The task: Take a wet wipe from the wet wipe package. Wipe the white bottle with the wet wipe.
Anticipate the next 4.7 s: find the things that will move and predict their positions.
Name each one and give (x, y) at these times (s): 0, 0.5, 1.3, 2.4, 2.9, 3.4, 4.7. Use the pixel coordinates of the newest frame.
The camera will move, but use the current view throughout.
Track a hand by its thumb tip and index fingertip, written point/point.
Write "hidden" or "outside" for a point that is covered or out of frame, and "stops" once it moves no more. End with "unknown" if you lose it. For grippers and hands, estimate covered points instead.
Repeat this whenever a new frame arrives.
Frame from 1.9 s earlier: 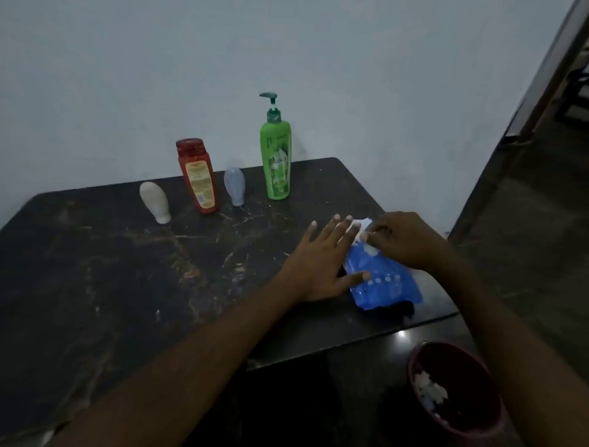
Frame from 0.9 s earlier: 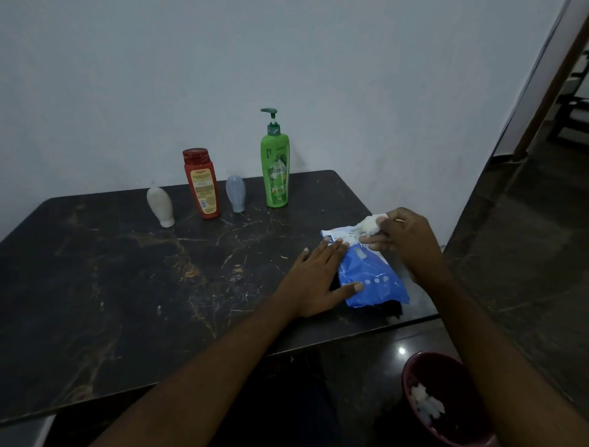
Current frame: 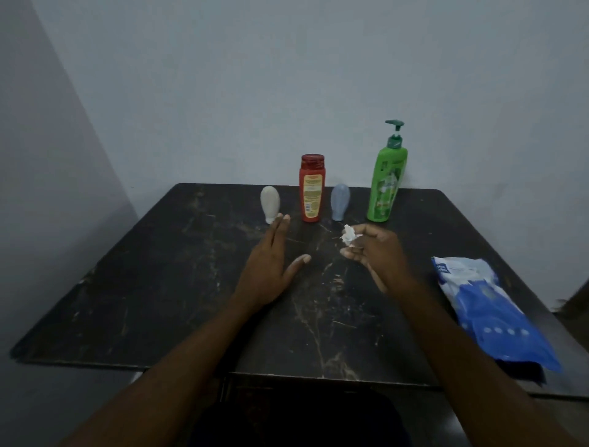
white wet wipe: (350, 236) (307, 233) (322, 230) (354, 267) (341, 272) (347, 267) (348, 269)
small white bottle: (270, 203) (270, 203) (282, 218) (326, 262) stops
left hand: (310, 253)/(287, 215) (285, 224)/(252, 199) (287, 237)/(271, 214) (318, 273)/(312, 259) (318, 276)/(311, 263) stops
right hand: (352, 242)/(344, 236) (316, 233)/(305, 226) (317, 230)/(318, 226) (352, 265)/(355, 260) (337, 269)/(334, 264) (347, 262)/(342, 258) (348, 266)/(343, 258)

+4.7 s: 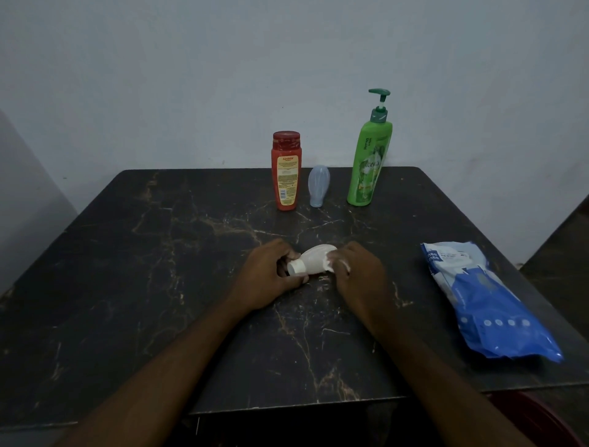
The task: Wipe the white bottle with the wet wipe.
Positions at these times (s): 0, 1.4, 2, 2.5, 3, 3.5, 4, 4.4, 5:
white wet wipe: (335, 264) (337, 261) (332, 265) (351, 255) (349, 260) (328, 260) (323, 263) (323, 261) (344, 258)
right hand: (335, 260)/(328, 252) (334, 258)/(331, 252) (326, 263)/(320, 251) (352, 252)/(350, 247) (343, 253)/(340, 247) (328, 263)/(319, 250) (319, 265)/(311, 250) (324, 264)/(317, 254) (340, 254)/(335, 243)

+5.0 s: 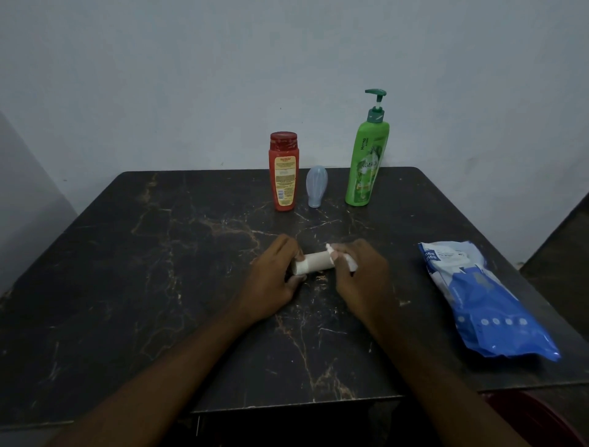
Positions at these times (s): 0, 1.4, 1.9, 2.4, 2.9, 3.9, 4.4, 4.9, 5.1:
white wet wipe: (341, 257) (326, 270) (348, 262) (350, 262) (338, 265) (330, 269) (348, 257) (350, 256) (334, 253)
left hand: (303, 278)/(301, 261) (308, 273)/(299, 253) (302, 276)/(298, 256) (304, 275)/(299, 256) (304, 276)/(300, 258) (302, 275)/(300, 253) (307, 269)/(305, 245) (311, 275)/(305, 251) (310, 274)/(302, 252)
right hand: (337, 254)/(332, 242) (317, 266)/(313, 253) (343, 257)/(341, 254) (346, 255)/(345, 252) (332, 259)/(329, 257) (324, 266)/(319, 257) (345, 252)/(343, 244) (347, 250)/(345, 243) (333, 251)/(330, 238)

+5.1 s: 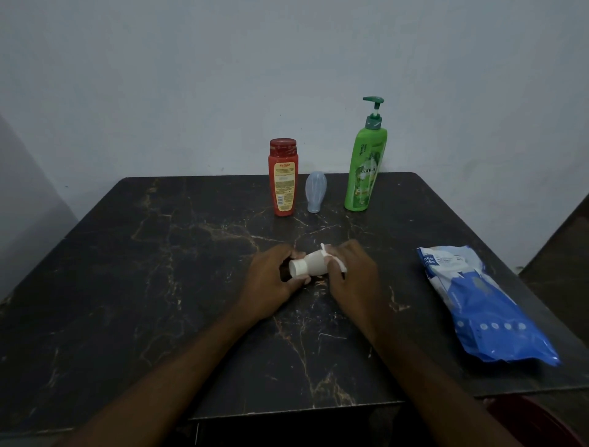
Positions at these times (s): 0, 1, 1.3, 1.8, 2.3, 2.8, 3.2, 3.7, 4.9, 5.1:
white wet wipe: (333, 258) (316, 258) (340, 255) (351, 250) (328, 263) (331, 261) (328, 263) (342, 254) (332, 259) (337, 266)
small white bottle: (314, 264) (308, 268) (316, 265) (316, 253) (316, 244) (318, 243) (316, 243) (319, 247) (314, 271) (312, 270)
left hand: (309, 279)/(301, 257) (308, 281)/(302, 263) (309, 279)/(300, 259) (306, 269)/(293, 251) (308, 267)/(292, 256) (319, 276)/(296, 261) (317, 277)/(295, 262) (313, 276)/(299, 260) (292, 271)/(305, 249) (295, 264)/(300, 235)
right hand: (332, 256)/(329, 243) (323, 275)/(317, 246) (346, 254)/(337, 245) (349, 246)/(344, 239) (333, 252)/(326, 254) (334, 249)/(328, 251) (322, 259)/(321, 260) (338, 247)/(335, 251) (326, 257)/(324, 251) (324, 259)/(325, 256)

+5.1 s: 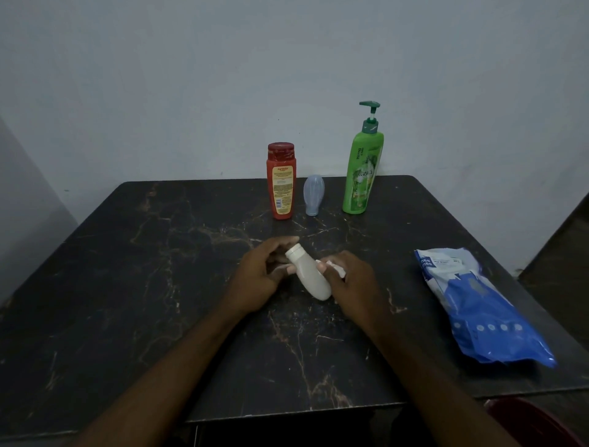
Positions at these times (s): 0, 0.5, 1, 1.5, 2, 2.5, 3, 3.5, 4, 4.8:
white wet wipe: (334, 268) (325, 275) (332, 261) (312, 267) (315, 269) (320, 273) (313, 266) (309, 273) (315, 272) (329, 261)
small white bottle: (310, 273) (296, 266) (299, 275) (301, 276) (304, 278) (310, 280) (303, 274) (298, 282) (306, 286) (292, 269)
left hand: (292, 267)/(298, 238) (312, 274)/(307, 243) (306, 282)/(309, 262) (309, 287)/(303, 266) (309, 287)/(301, 273) (298, 294)/(305, 277) (305, 286)/(306, 258) (311, 290)/(294, 268) (307, 303)/(298, 276) (301, 281)/(289, 263)
right hand: (322, 261)/(322, 258) (314, 265)/(311, 268) (328, 261)/(326, 249) (315, 277)/(309, 256) (311, 279)/(309, 261) (319, 285)/(318, 267) (322, 285)/(312, 260) (311, 288)/(301, 257) (313, 272)/(316, 266) (335, 261)/(329, 255)

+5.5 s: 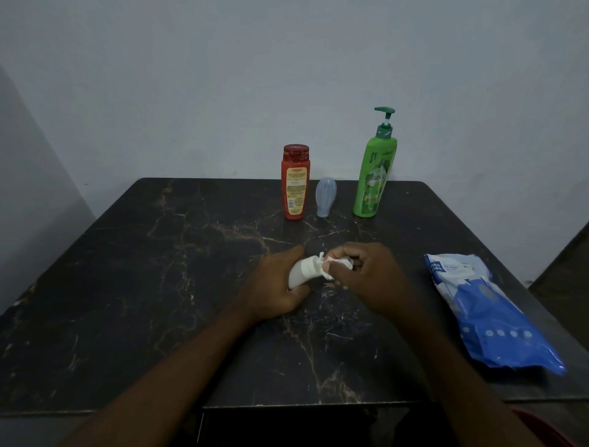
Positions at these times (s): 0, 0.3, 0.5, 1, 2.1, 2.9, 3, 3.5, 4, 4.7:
white wet wipe: (336, 265) (334, 263) (331, 263) (336, 270) (328, 256) (338, 271) (338, 269) (325, 246) (318, 227) (317, 228)
small white bottle: (303, 272) (303, 271) (303, 273) (304, 272) (302, 269) (310, 276) (309, 275) (291, 242) (254, 189) (256, 199)
left hand: (313, 285)/(310, 271) (313, 284)/(311, 270) (312, 284)/(311, 272) (313, 285)/(311, 272) (312, 283)/(313, 264) (330, 292)/(307, 266) (329, 295)/(304, 266) (286, 245)/(282, 225) (249, 185)/(252, 166) (253, 196)/(258, 181)
right hand: (327, 265)/(324, 260) (324, 263)/(322, 258) (323, 265)/(319, 259) (323, 274)/(321, 269) (323, 257)/(316, 252) (332, 263)/(326, 264) (328, 262)/(323, 264) (327, 242)/(320, 240) (317, 226)/(314, 221) (317, 226)/(316, 222)

